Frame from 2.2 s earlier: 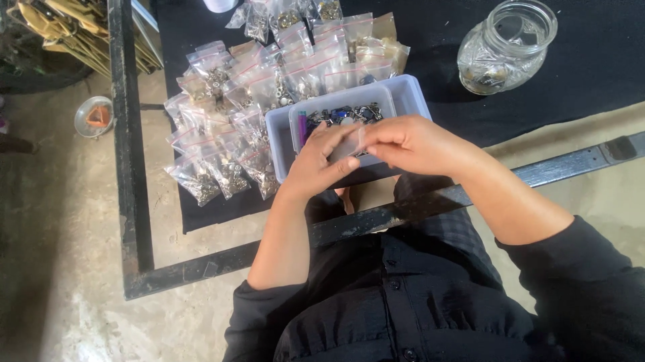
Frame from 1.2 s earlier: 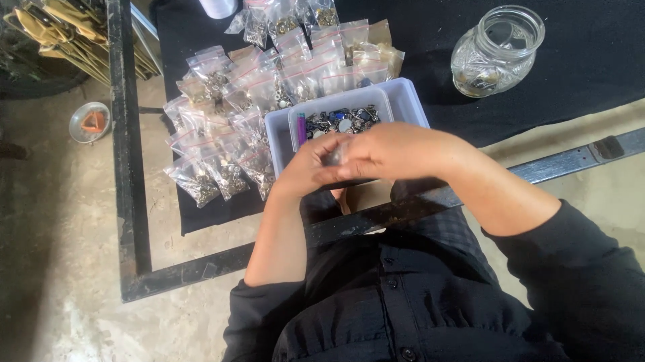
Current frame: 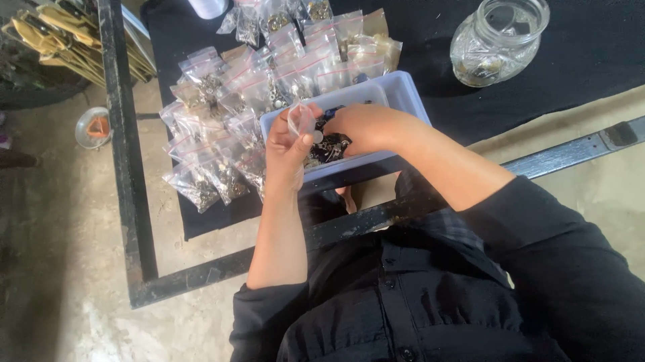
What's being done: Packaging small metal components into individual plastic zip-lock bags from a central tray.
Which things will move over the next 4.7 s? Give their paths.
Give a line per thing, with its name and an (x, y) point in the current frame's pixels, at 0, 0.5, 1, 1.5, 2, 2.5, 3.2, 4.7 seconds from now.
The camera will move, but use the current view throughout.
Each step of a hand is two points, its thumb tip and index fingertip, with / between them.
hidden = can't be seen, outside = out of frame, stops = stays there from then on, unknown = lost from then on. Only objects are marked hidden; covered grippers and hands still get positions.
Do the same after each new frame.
small clear zip-lock bag: (303, 122) (313, 122) (317, 124) (329, 123) (326, 130) (330, 125) (328, 124) (322, 124)
bunch of dark metal pieces: hidden hidden (344, 124) (345, 104) (344, 109) stops
left hand: (312, 134)/(303, 111) (330, 134)/(311, 107) (336, 133)/(318, 106) (337, 134)/(331, 123) (342, 141)/(332, 111) (341, 135)/(330, 114) (341, 135)/(328, 115) (337, 132)/(324, 112)
right hand: (342, 156)/(329, 134) (347, 157)/(340, 148) (356, 122)/(341, 119) (347, 103)/(333, 96) (345, 112)/(330, 110) (341, 109)/(329, 103) (344, 108)/(332, 107) (340, 101)/(339, 102)

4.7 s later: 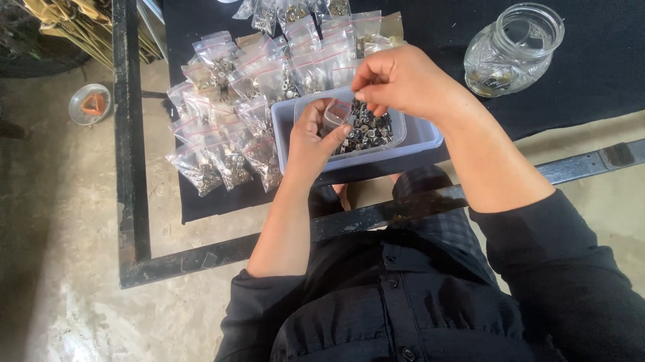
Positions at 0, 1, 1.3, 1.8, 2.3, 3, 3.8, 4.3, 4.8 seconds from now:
small clear zip-lock bag: (337, 117) (336, 119) (315, 113) (316, 113) (318, 113) (318, 112) (338, 117) stops
bunch of small metal pieces: hidden hidden hidden hidden (352, 120) (352, 103) (344, 101) (347, 98) (350, 94)
left hand: (351, 125)/(339, 105) (350, 125)/(337, 107) (325, 115)/(307, 96) (329, 117)/(307, 96) (331, 119)/(309, 99) (333, 118)/(311, 97) (349, 125)/(335, 106) (348, 126)/(334, 103) (350, 127)/(339, 109)
right hand: (358, 94)/(357, 96) (338, 104)/(326, 105) (352, 130)/(349, 125) (347, 145)/(347, 139) (362, 111)/(351, 108) (358, 99)/(351, 88) (338, 91)/(342, 87) (338, 93)/(334, 93) (348, 85)/(334, 63)

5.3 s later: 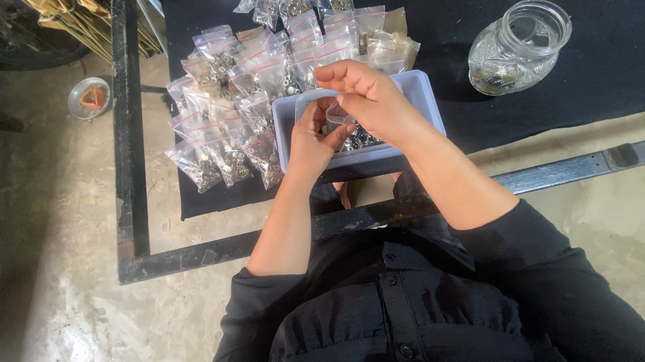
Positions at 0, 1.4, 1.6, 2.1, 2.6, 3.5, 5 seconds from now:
small clear zip-lock bag: (340, 118) (318, 110) (328, 113) (336, 117) (335, 116) (339, 120) (340, 146)
small metal component: hidden (353, 117) (353, 93) (352, 106) hidden hidden hidden
left hand: (354, 123)/(341, 105) (332, 112)/(312, 95) (341, 119)/(326, 99) (349, 124)/(338, 106) (347, 123)/(336, 102) (355, 137)/(354, 115) (340, 153)/(348, 124)
right hand: (344, 97)/(320, 77) (360, 111)/(357, 112) (364, 104)/(365, 106) (356, 103)/(355, 109) (340, 96)/(331, 98) (339, 101)/(340, 106) (355, 129)/(346, 140)

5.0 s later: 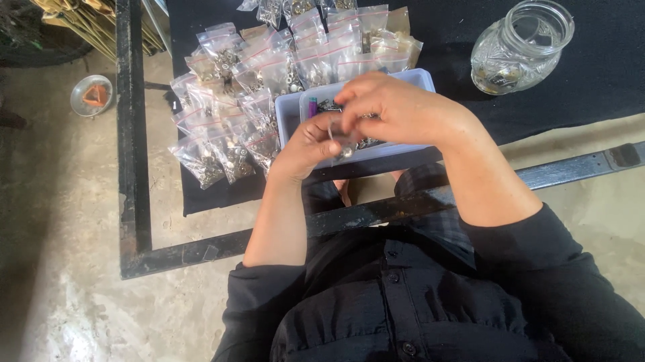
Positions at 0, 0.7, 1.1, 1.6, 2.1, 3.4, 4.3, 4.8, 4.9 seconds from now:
small clear zip-lock bag: (344, 141) (332, 118) (317, 116) (347, 123) (347, 124) (350, 116) (330, 106) (341, 109) (344, 107)
shiny oblong metal piece: hidden hidden (377, 102) (366, 102) (352, 108) hidden hidden hidden hidden
left hand: (344, 148)/(352, 120) (340, 125)/(332, 101) (314, 113)/(314, 96) (360, 132)/(350, 111) (362, 139)/(350, 110) (366, 144)/(361, 117) (353, 127)/(356, 102) (351, 105)/(341, 93) (331, 108)/(347, 93)
right hand: (360, 124)/(350, 134) (360, 121)/(361, 122) (378, 89)/(372, 81) (370, 88)/(368, 82) (354, 106)/(348, 97) (355, 109)/(352, 107) (343, 106)/(338, 81) (352, 94)/(355, 104) (358, 92)/(362, 101)

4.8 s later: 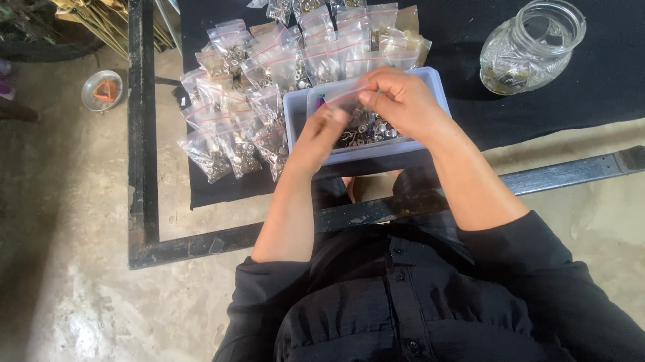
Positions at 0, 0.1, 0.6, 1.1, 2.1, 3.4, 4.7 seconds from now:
small clear zip-lock bag: (349, 106) (352, 104) (350, 115) (361, 129) (336, 115) (344, 115) (347, 115)
left hand: (359, 101)/(349, 91) (340, 104)/(355, 90) (351, 111)/(349, 115) (364, 132)/(363, 118) (338, 117)/(339, 94) (348, 120)/(349, 99) (351, 121)/(353, 102)
right hand: (361, 91)/(363, 101) (367, 89)/(370, 98) (369, 107)/(361, 90) (370, 124)/(367, 124) (371, 113)/(362, 109) (378, 98)/(379, 89) (368, 77)/(364, 79)

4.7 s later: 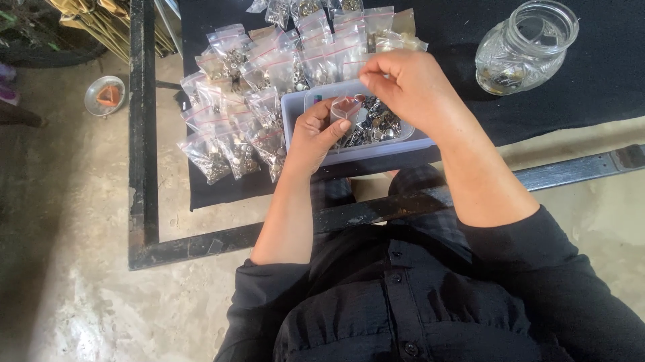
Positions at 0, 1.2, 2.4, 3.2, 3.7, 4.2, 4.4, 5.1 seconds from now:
small clear zip-lock bag: (345, 115) (330, 112) (328, 111) (327, 113) (328, 114) (330, 113) (329, 113) (335, 114)
bunch of dark metal pieces: hidden hidden hidden hidden hidden (364, 114) (367, 101) (371, 87)
left hand: (348, 121)/(350, 102) (331, 110)/(331, 91) (328, 110)/(327, 87) (327, 111)/(326, 89) (330, 111)/(330, 90) (329, 111)/(335, 93) (328, 112)/(334, 93) (336, 113)/(339, 95)
right hand: (365, 77)/(360, 79) (375, 123)/(368, 127) (356, 119)/(351, 118) (368, 109)/(368, 116) (375, 140)/(362, 141) (368, 111)/(358, 109) (368, 97)/(365, 94) (372, 82)/(377, 82)

